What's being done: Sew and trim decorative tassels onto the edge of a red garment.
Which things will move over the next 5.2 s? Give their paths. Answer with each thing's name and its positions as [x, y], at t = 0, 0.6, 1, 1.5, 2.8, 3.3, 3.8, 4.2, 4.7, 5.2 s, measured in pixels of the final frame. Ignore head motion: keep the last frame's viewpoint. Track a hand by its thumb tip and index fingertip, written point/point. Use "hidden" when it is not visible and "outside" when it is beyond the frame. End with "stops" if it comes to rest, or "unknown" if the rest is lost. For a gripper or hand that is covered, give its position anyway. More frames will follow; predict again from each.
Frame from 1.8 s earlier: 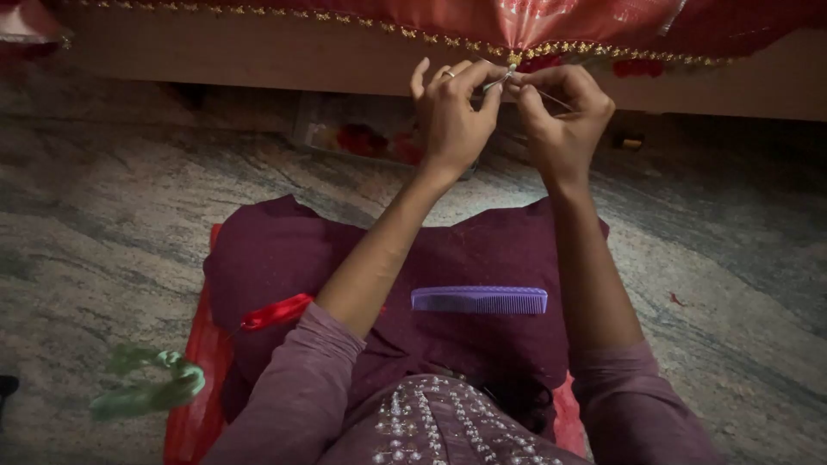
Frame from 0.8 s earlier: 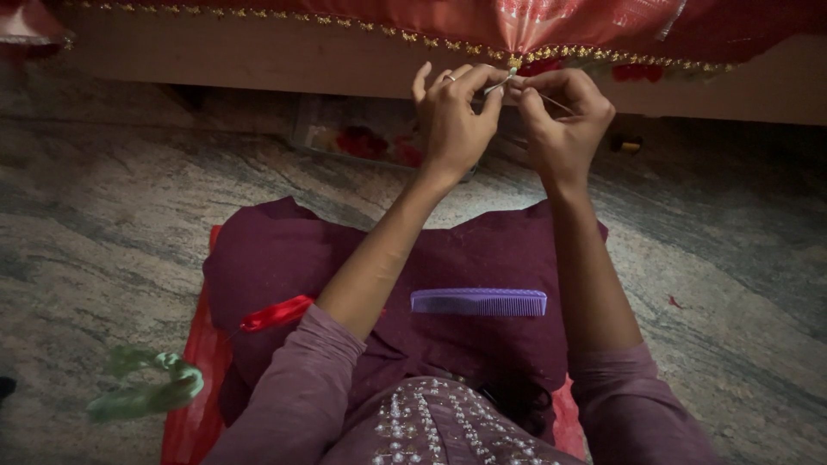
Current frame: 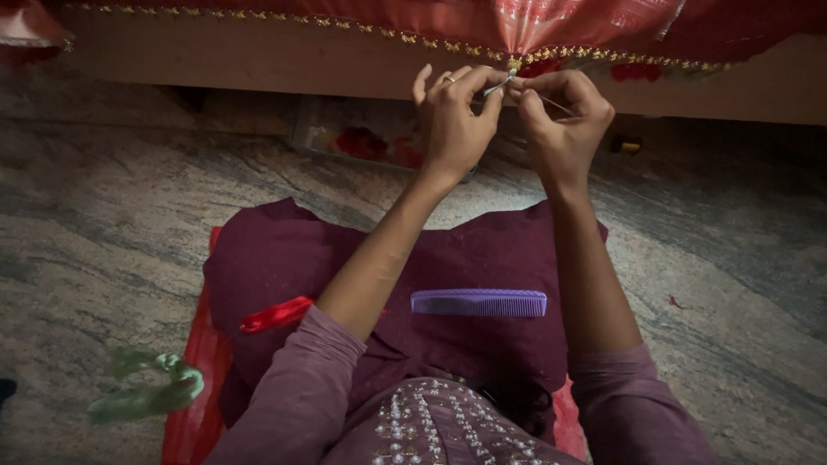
red sari with gold beaded edge: [517, 26] [516, 21] [514, 19] [514, 21] [508, 23] [510, 23] [510, 23] [510, 23] [513, 20] [518, 3]
threaded sewing needle: [549, 101] [548, 103] [545, 105] [545, 105] [534, 105] [535, 107] [536, 106] [533, 106] [534, 121] hidden
small green tassel: [512, 76] [510, 74] [509, 75] [510, 75] [500, 77] [502, 78] [501, 78] [501, 78] [504, 80] [503, 95]
left hand: [499, 85]/[505, 83] [501, 86]/[505, 82] [500, 87]/[507, 80] [499, 89]/[504, 81] [491, 90]/[495, 80] [494, 92]/[499, 80] [493, 92]/[496, 80] [492, 92]/[496, 83] [496, 93]/[500, 82] [498, 107]/[499, 96]
right hand: [531, 86]/[529, 85] [530, 87]/[529, 84] [528, 89]/[525, 86] [527, 88]/[524, 88] [516, 89]/[512, 85] [517, 90]/[511, 86] [518, 87]/[514, 85] [516, 89]/[512, 86] [508, 113]/[506, 109] [555, 181]/[555, 182]

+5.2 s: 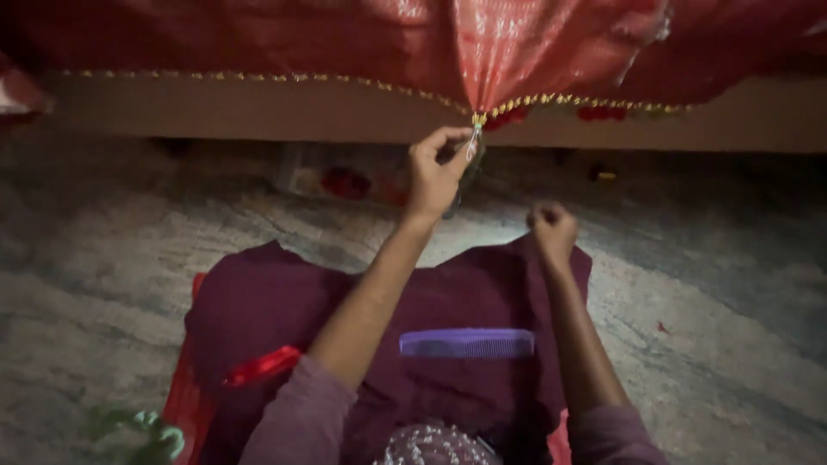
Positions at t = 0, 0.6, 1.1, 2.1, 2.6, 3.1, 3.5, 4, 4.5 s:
red sari with gold beaded edge: [485, 49] [473, 40] [474, 25] [476, 35] [470, 31] [475, 35] stops
right hand: [535, 208]/[535, 208] [534, 174]/[537, 169] [488, 161]/[486, 157] [481, 160]/[482, 158] [486, 151]/[482, 141] [485, 142]/[484, 135] [486, 139]/[483, 139] stops

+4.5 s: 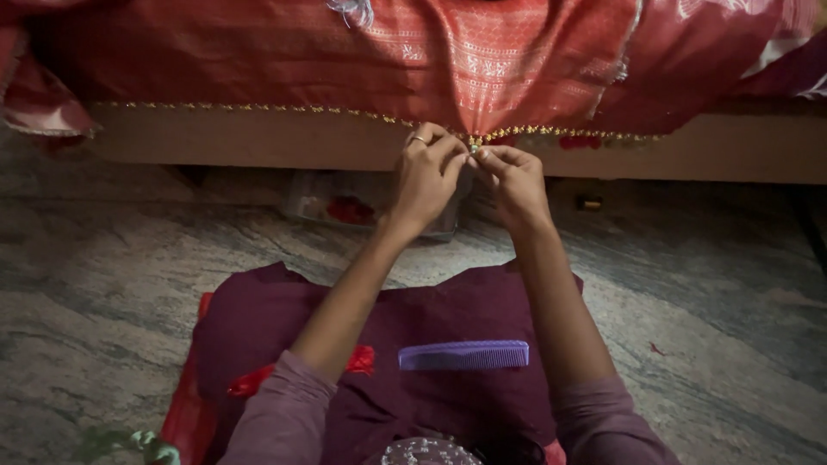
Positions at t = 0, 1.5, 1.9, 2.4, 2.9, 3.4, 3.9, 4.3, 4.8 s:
red sari with gold beaded edge: [472, 65] [468, 72] [469, 70] [470, 73] [474, 73] [472, 71] [472, 74] [476, 73] [482, 81]
left hand: [463, 154]/[460, 151] [456, 145]/[451, 146] [470, 147]/[475, 148] [472, 139]/[468, 136] [473, 136]/[470, 135] [468, 137]/[470, 139] [460, 128]/[455, 127] [463, 122]/[485, 148] [479, 128]/[479, 149]
right hand: [484, 152]/[479, 152] [491, 148]/[485, 151] [483, 153]/[483, 152] [487, 147]/[490, 141] [496, 146]/[497, 141] [480, 154]/[481, 145] [505, 145]/[508, 143] [510, 138]/[512, 132] [498, 143]/[501, 144]

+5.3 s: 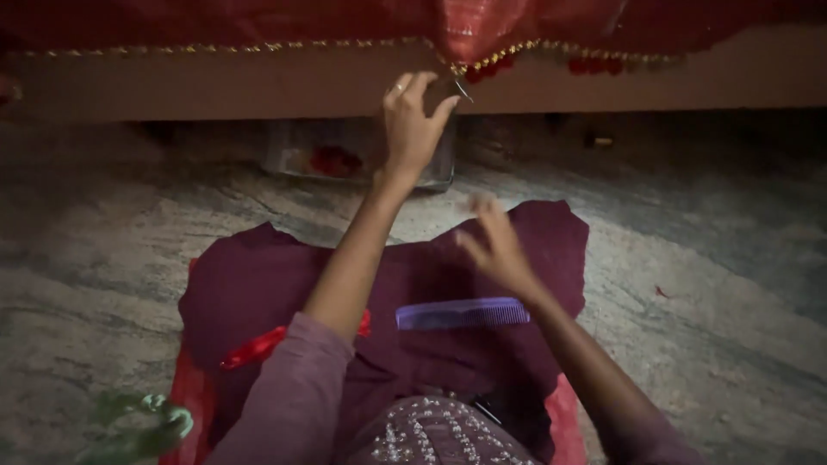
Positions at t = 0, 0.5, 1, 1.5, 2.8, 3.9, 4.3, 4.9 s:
red sari with gold beaded edge: [468, 23] [469, 36] [468, 36] [464, 34] [461, 13] [460, 12] [459, 5] [464, 5]
black-handled scissors: [481, 407] [490, 401] [525, 355] [525, 185] [525, 212] [513, 182] [519, 196] [542, 199]
small green tassel: [459, 83] [459, 77] [462, 77] [460, 74] [455, 88] [454, 94] [457, 94] [464, 103]
green silk thread bundle: hidden [463, 98] [455, 121] hidden [451, 121] [451, 121] [451, 121] [458, 133]
left hand: [456, 96]/[435, 77] [474, 86]/[443, 66] [452, 85]/[453, 84] [444, 88]/[447, 85] [438, 89]/[433, 75] [446, 100]/[449, 102] [444, 99]/[436, 84] [455, 95]/[461, 96]
right hand: [457, 238]/[466, 211] [519, 435]/[498, 412] [525, 380]/[541, 378] [550, 223]/[555, 238] [543, 253]/[551, 266] [533, 223]/[538, 236] [539, 239]/[549, 252] [561, 241]/[567, 256]

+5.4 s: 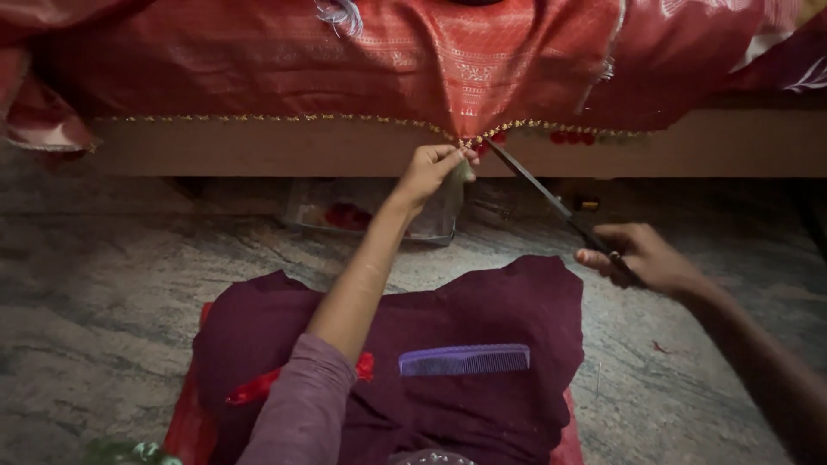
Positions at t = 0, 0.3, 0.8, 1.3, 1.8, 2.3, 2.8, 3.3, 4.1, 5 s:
red sari with gold beaded edge: [463, 65] [458, 66] [460, 69] [459, 65] [466, 66] [456, 77] [453, 88] [456, 92] [461, 86] [464, 82]
black-handled scissors: [565, 212] [557, 197] [556, 190] [576, 225] [560, 291] [565, 250] [569, 187] [552, 183] [542, 184] [543, 187]
small green tassel: [465, 158] [458, 152] [456, 156] [454, 151] [463, 150] [455, 157] [449, 152] [450, 156] [457, 159] [459, 161]
left hand: [462, 150]/[474, 156] [457, 162]/[467, 165] [455, 168]/[468, 169] [449, 151]/[451, 142] [463, 144]/[465, 151] [458, 146]/[467, 150] [447, 159]/[458, 161] [447, 168]/[459, 167] [453, 170]/[465, 176] [455, 172]/[469, 178]
right hand: [580, 256]/[592, 264] [579, 250]/[597, 229] [579, 237]/[607, 225] [594, 268]/[607, 245] [583, 336]/[604, 324] [593, 294]/[608, 270] [593, 238]/[609, 212] [576, 229]/[584, 185] [568, 230]/[600, 217] [570, 237]/[607, 222]

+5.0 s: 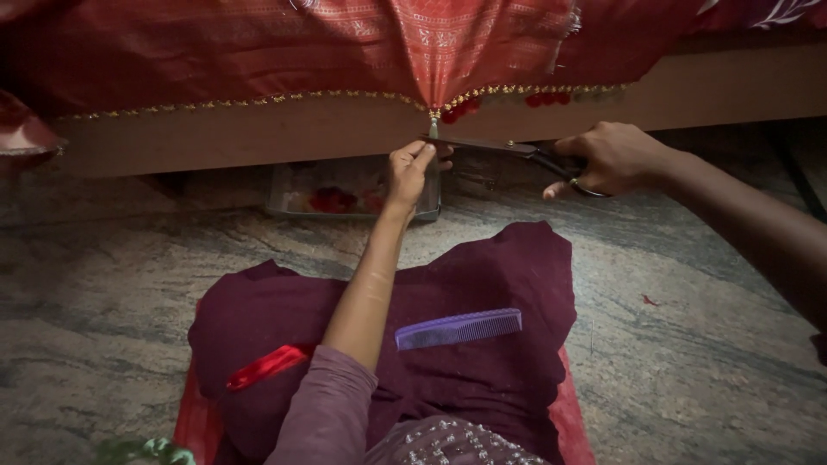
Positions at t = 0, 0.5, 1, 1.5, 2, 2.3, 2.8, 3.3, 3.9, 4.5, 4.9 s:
black-handled scissors: [521, 150] [524, 151] [538, 295] [465, 387] stops
small green tassel: [433, 129] [435, 130] [444, 104] [444, 104] [444, 104] [444, 104] [444, 104] [447, 123] [446, 120] [440, 112] [441, 113]
green silk thread bundle: [432, 168] [434, 167] [422, 173] [424, 183] [467, 242] [465, 239] stops
left hand: [432, 143]/[447, 148] [433, 143]/[445, 147] [417, 148]/[428, 148] [414, 156]/[426, 156] [387, 165]/[397, 165] [395, 150]/[404, 148] [387, 102]/[416, 92] [441, 115]/[447, 112] [444, 117]/[447, 118] [416, 102]/[428, 94] [441, 110]/[448, 111]
right hand: [551, 198]/[587, 180] [554, 199]/[592, 179] [540, 323]/[540, 320] [446, 269]/[449, 258] [483, 252]/[485, 253] [481, 254]/[486, 258] [477, 250]/[483, 256] [473, 247]/[478, 252] [472, 245]/[479, 252] [471, 242]/[478, 248] [474, 252]/[478, 252]

